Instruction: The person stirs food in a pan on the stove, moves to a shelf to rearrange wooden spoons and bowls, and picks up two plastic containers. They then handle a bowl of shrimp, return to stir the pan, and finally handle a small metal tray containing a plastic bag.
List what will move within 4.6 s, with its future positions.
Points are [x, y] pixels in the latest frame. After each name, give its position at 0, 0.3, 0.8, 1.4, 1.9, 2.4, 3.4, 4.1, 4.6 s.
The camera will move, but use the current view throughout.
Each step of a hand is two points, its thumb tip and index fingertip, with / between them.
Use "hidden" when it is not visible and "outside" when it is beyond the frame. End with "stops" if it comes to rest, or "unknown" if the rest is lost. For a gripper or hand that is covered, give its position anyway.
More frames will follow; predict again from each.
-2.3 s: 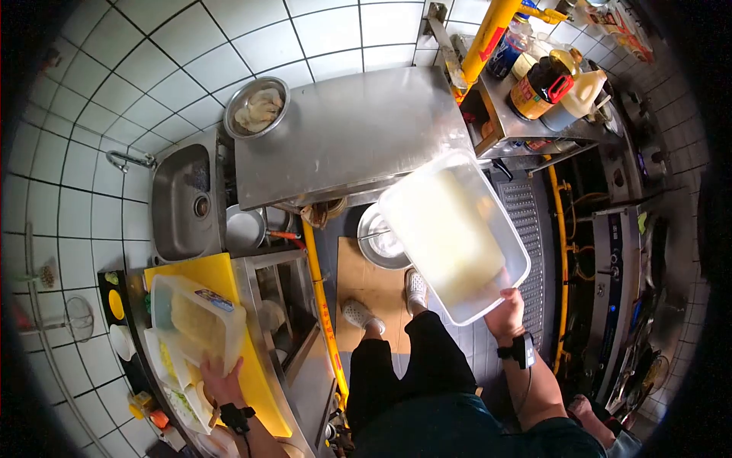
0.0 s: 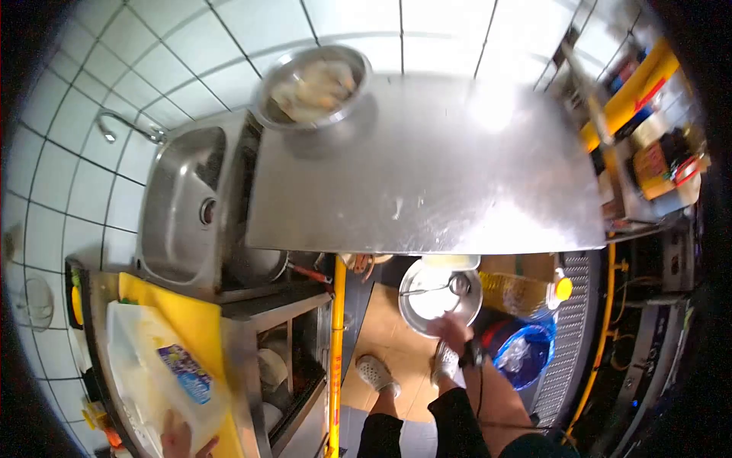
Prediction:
clear plastic tub of breadcrumbs: [166, 372] [166, 374] [165, 376] [154, 332] [173, 224] [263, 102] [307, 70] stops
steel bowl of shrimp: [312, 88] [312, 88] [312, 88] [310, 87] [349, 96] [490, 147] [362, 199] [308, 184] [308, 184]
left hand: [200, 443]/[182, 420] [175, 432]/[176, 416] [159, 415]/[164, 405] [140, 387]/[145, 379] [140, 290]/[149, 282] [242, 135]/[253, 149] [168, 300]/[191, 306] outside outside
right hand: [447, 312]/[440, 310] [421, 389]/[410, 377] [395, 224]/[387, 223] [343, 102]/[347, 102] [394, 116]/[390, 102] [540, 197]/[531, 177] [425, 247]/[425, 213] [374, 295]/[377, 289] [264, 399]/[245, 360]

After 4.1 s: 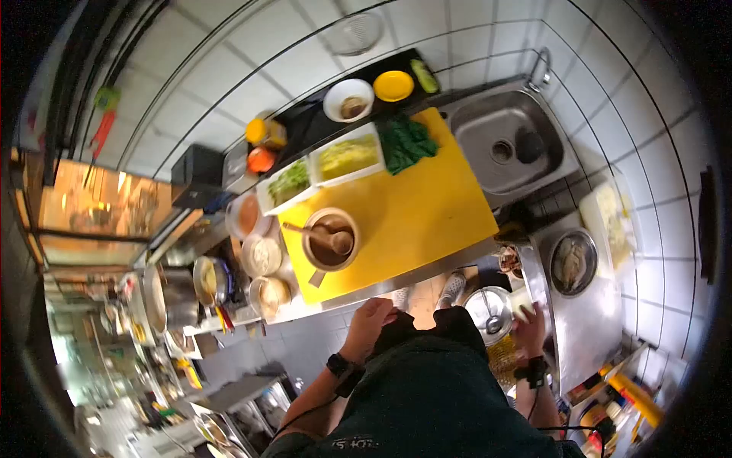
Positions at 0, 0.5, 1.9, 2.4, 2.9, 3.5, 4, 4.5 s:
yellow-handled ladle: hidden [208, 303] [203, 302] [183, 320] [187, 315] [187, 310] [193, 307] [191, 303]
left hand: [388, 302]/[391, 302] [331, 299]/[315, 282] [223, 326]/[218, 314] [198, 338]/[195, 333] [204, 333]/[203, 329] [202, 328]/[197, 321] stops
right hand: [538, 306]/[531, 300] [433, 270]/[451, 245] [442, 301]/[440, 298] [437, 331]/[442, 328] [442, 322]/[447, 320] [442, 319]/[445, 318] [437, 318]/[440, 318] [436, 317]/[439, 318]

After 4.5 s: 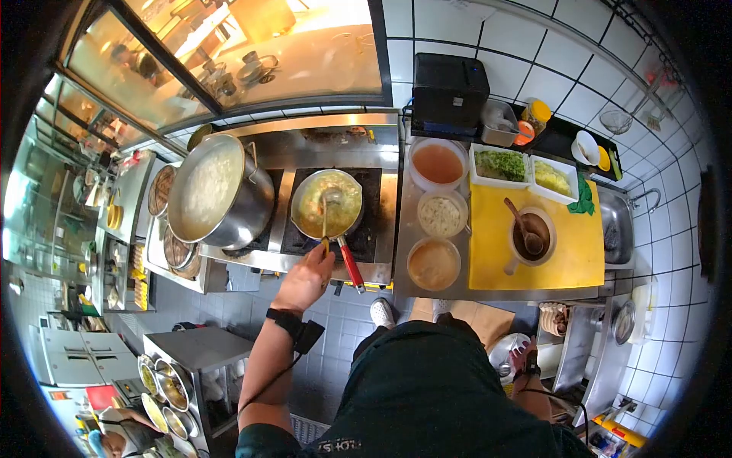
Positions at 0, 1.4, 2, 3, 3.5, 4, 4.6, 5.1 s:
yellow-handled ladle: [325, 223] [334, 231] [329, 233] [339, 241] stops
green cloth: [583, 197] [583, 197] [583, 197] [577, 193] [585, 245] [631, 266] [518, 352] [396, 433]
left hand: [327, 270]/[332, 257] [340, 268]/[339, 265] [363, 289]/[353, 262] [509, 280]/[503, 263] [534, 248]/[523, 239] [605, 279]/[596, 270] [516, 349]/[514, 336] [400, 436]/[394, 415]
right hand: [535, 338]/[524, 341] [376, 273]/[370, 281] [437, 279]/[420, 276] [574, 195]/[580, 178] [593, 253]/[594, 252] [637, 267]/[631, 256] [510, 335]/[506, 336] [399, 418]/[407, 407]

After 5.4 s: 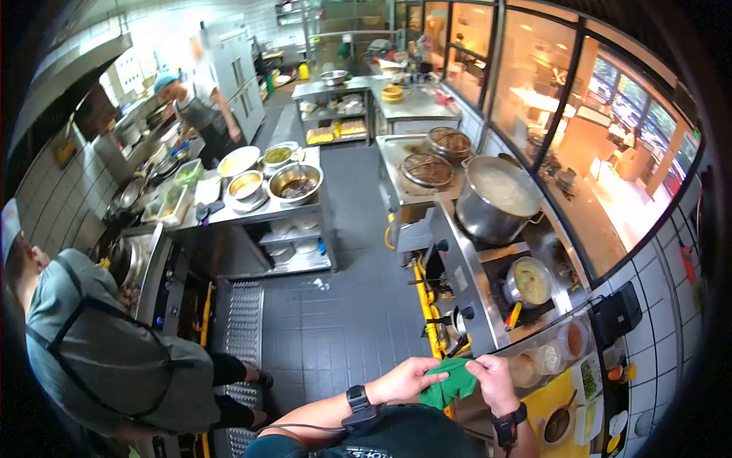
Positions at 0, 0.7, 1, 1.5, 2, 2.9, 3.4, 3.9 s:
green cloth: [448, 381] [422, 370] [421, 376] [430, 378] [439, 392] [561, 457] stops
left hand: [448, 376]/[454, 376] [421, 358]/[430, 359] [425, 360]/[432, 367] [431, 378]/[440, 365] [454, 386]/[461, 386] [549, 400]/[548, 401] [600, 357]/[595, 362] [604, 350]/[600, 356]
right hand: [466, 365]/[468, 371] [440, 353]/[438, 361] [434, 363]/[432, 363] [445, 374]/[443, 353] [459, 395]/[460, 384] outside outside outside

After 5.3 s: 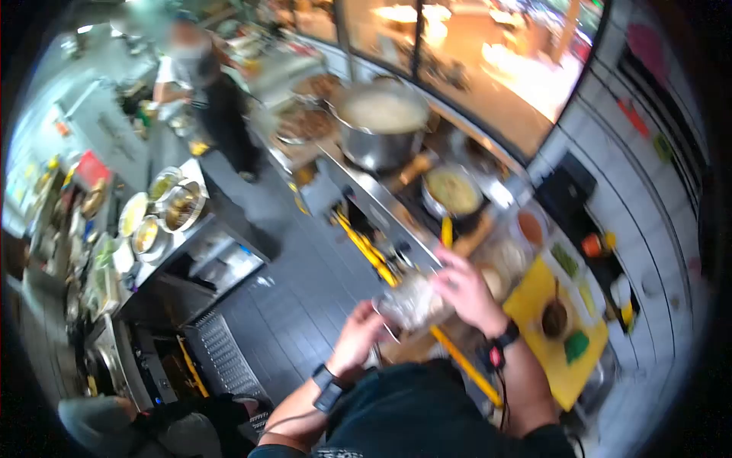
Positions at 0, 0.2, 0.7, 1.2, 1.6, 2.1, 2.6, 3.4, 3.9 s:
small rectangular metal tray: [409, 307] [393, 296] [383, 289] [403, 286] [415, 289] [419, 292] [409, 291] [416, 296] [416, 302]
clear plastic bag of white food: [413, 303] [397, 293] [385, 285] [421, 271] [438, 275] [436, 286] [427, 294] [430, 302] [432, 308]
left hand: [387, 315]/[389, 305] [367, 311]/[370, 299] [361, 305]/[360, 295] [380, 299]/[378, 287] [390, 295]/[389, 282] [390, 295]/[393, 281] [379, 287]/[384, 276] [386, 288]/[391, 277] [397, 291]/[400, 281]
right hand: [437, 286]/[438, 281] [433, 274]/[431, 262] [414, 287]/[409, 283] [441, 276]/[442, 248] [455, 272]/[463, 268] [449, 302]/[446, 252] [449, 295]/[436, 272] [443, 287]/[438, 276] [437, 291]/[438, 280]

